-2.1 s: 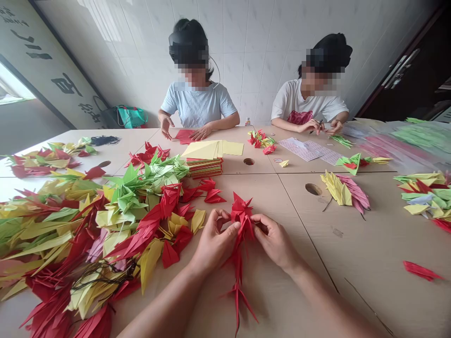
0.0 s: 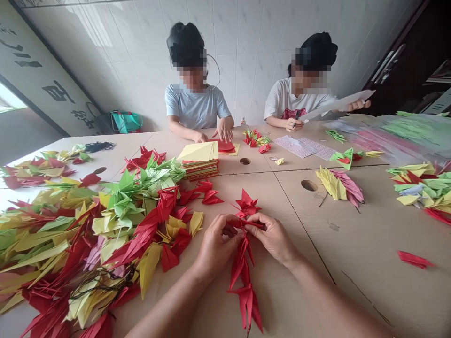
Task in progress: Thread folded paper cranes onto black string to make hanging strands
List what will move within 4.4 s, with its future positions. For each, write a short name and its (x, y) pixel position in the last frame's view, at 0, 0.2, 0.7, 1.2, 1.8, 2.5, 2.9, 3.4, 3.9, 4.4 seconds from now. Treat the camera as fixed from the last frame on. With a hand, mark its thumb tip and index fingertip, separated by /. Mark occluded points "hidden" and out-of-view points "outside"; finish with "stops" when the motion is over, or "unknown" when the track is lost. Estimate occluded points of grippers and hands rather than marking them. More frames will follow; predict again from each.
left hand: (242, 234)/(240, 224) (241, 234)/(239, 225) (241, 234)/(242, 226) (239, 234)/(240, 229) (246, 233)/(241, 227) (243, 229)/(242, 220) (243, 229)/(240, 223) (242, 231)/(240, 229) (242, 230)/(238, 228) (241, 230)/(235, 234)
right hand: (244, 225)/(244, 226) (244, 225)/(244, 227) (243, 227)/(243, 229) (243, 228)/(243, 230) (243, 227)/(243, 228) (242, 228)/(237, 223) (242, 227)/(237, 225) (243, 225)/(238, 222) (243, 226)/(237, 220) (243, 226)/(237, 224)

